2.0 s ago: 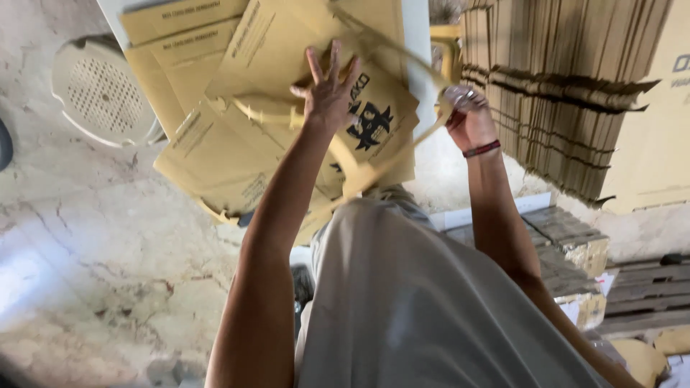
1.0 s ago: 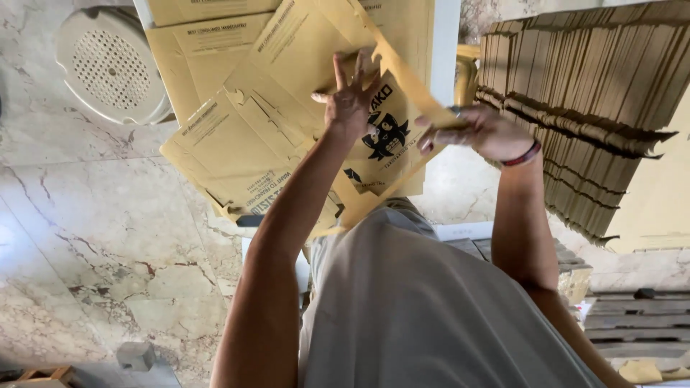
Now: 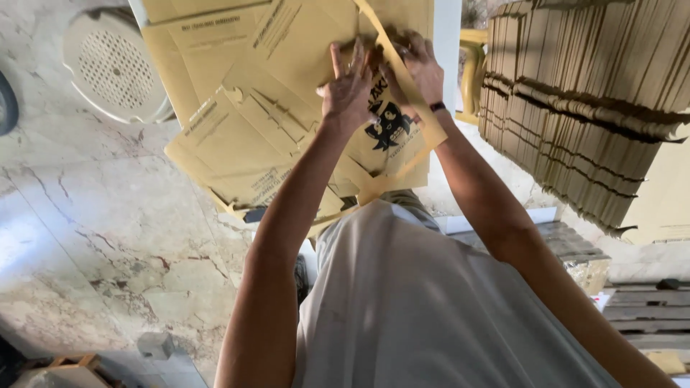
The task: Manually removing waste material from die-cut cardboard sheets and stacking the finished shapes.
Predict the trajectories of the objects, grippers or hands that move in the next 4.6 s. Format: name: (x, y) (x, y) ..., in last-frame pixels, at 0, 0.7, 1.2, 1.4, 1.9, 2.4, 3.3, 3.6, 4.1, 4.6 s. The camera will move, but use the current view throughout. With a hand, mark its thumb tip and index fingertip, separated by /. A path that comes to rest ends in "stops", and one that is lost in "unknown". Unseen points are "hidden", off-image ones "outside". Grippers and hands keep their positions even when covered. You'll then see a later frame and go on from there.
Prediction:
cardboard waste trim frame: (412, 99) (411, 101) (409, 113) (419, 111) (407, 119) (405, 117) (402, 116) (414, 127) (419, 126) (408, 123)
printed cardboard box blank: (334, 84) (346, 94) (344, 105) (351, 107) (354, 119) (350, 125) (349, 126) (354, 122) (359, 113) (355, 120)
left hand: (376, 123)/(371, 52) (354, 98)/(390, 76) (368, 122)/(390, 87) (364, 120)/(385, 94) (377, 141)/(390, 115) (370, 147)/(386, 126) (371, 148)/(387, 121) (376, 138)/(402, 109) (388, 117)/(399, 103) (378, 141)/(395, 111)
right hand: (387, 59)/(389, 43) (408, 64)/(406, 76) (422, 83)/(406, 86) (422, 88)/(414, 87) (406, 118)/(405, 104) (408, 118)/(403, 99) (408, 118)/(396, 103) (419, 104)/(406, 99) (426, 105)/(411, 100) (400, 106)/(405, 109)

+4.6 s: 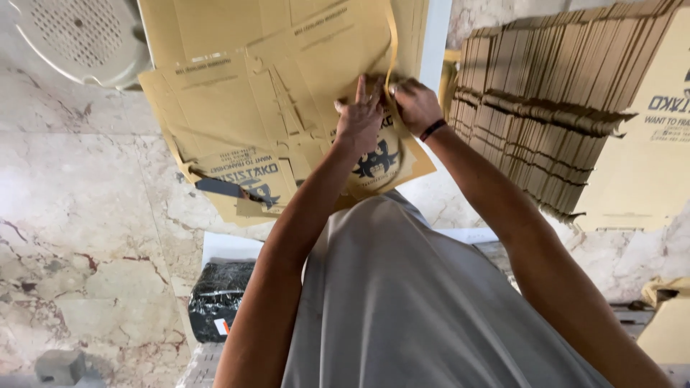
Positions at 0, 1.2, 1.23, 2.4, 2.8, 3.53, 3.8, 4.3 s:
cardboard waste trim frame: (395, 106) (420, 110) (419, 110) (406, 104) (410, 106) (412, 116) (414, 110) (408, 101)
printed cardboard box blank: (343, 99) (345, 92) (344, 92) (349, 106) (351, 103) (353, 110) (352, 111) (348, 112)
left hand: (364, 123)/(382, 96) (368, 90)/(382, 82) (369, 93)/(386, 81) (358, 127)/(378, 103) (362, 131)/(378, 104) (376, 93)/(400, 76) (375, 90)/(398, 77) (369, 84)/(394, 61)
right hand: (389, 88)/(393, 93) (408, 91)/(410, 76) (408, 93)/(406, 81) (400, 75)/(412, 53) (407, 82)/(413, 68) (415, 115)/(418, 112) (424, 93)/(418, 98) (401, 46)/(407, 59)

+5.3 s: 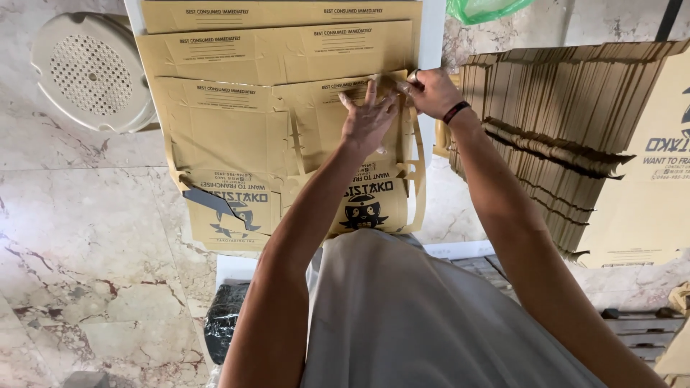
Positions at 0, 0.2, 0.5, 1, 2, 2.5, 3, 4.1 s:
cardboard waste trim frame: (414, 129) (410, 127) (412, 119) (402, 106) (310, 94) (295, 108) (296, 110) (303, 101)
left hand: (381, 134)/(397, 103) (381, 140)/(394, 106) (378, 144)/(380, 122) (375, 133)/(380, 123) (286, 87)/(301, 88) (288, 91)/(294, 95) (298, 83)/(302, 82) (265, 122)/(276, 107)
right hand: (402, 87)/(411, 97) (402, 85)/(406, 93) (397, 72)/(395, 80) (405, 61)/(405, 67) (300, 94)/(305, 118) (310, 95)/(303, 113) (298, 102)/(302, 100) (290, 94)/(304, 95)

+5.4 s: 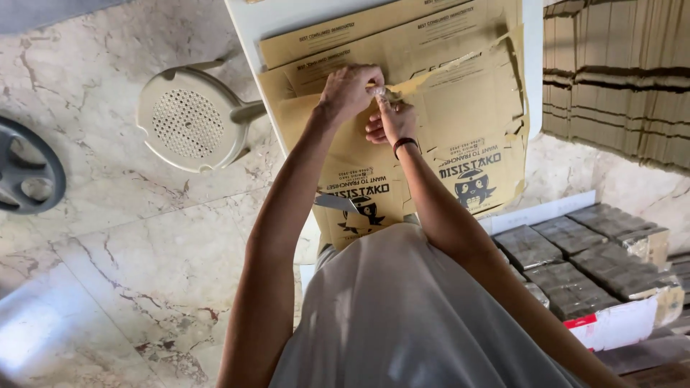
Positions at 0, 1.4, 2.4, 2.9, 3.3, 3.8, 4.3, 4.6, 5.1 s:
cardboard waste trim frame: (394, 95) (383, 99) (374, 107) (378, 106) (378, 108) (374, 104) (395, 117) (397, 135) (418, 147)
left hand: (376, 85)/(380, 86) (296, 137)/(270, 91) (275, 133)/(274, 123) (277, 138)/(277, 131) (279, 135)/(271, 124) (294, 195)/(280, 170) (312, 209)/(299, 192) (313, 208)/(304, 199) (322, 205)/(314, 185)
right hand: (375, 94)/(370, 119) (324, 121)/(334, 138) (293, 135)/(301, 140) (289, 137)/(302, 152) (294, 149)/(301, 157) (294, 142)/(300, 139) (311, 159)/(311, 152) (502, 130)/(534, 122) (522, 103)/(532, 103)

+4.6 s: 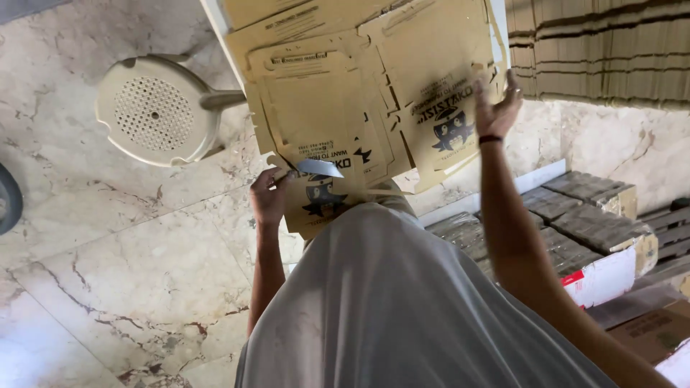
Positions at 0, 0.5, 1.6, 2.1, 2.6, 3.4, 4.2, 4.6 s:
cardboard waste trim frame: (372, 92) (394, 112) outside outside outside (638, 149) (572, 100) (477, 145)
printed cardboard box blank: (437, 75) (445, 85) (427, 65) hidden hidden hidden hidden hidden
printed cardboard box blank: (315, 135) (318, 123) (396, 67) (422, 75) (423, 66) stops
left hand: (293, 176)/(284, 169) (303, 171)/(293, 153) (385, 128)/(384, 123) (419, 114)/(369, 95) outside outside (600, 139)/(586, 55) (472, 126)/(473, 116)
right hand: (474, 78)/(504, 67) (490, 55)/(499, 57) outside outside unknown

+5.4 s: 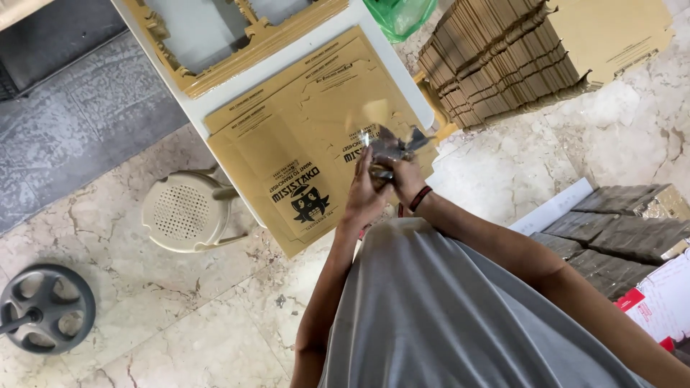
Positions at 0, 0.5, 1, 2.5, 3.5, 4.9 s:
cardboard waste trim frame: (386, 153) (386, 180) (392, 167) hidden hidden hidden
printed cardboard box blank: (356, 124) (356, 124) (356, 124) (356, 124) (360, 136) (385, 135)
left hand: (396, 183)/(370, 147) (392, 198)/(387, 160) (382, 163)/(362, 135) unknown
right hand: (374, 152)/(381, 151) (377, 187)/(380, 169) (374, 164)/(373, 168) outside (424, 181)/(421, 189) (468, 138)/(462, 137)

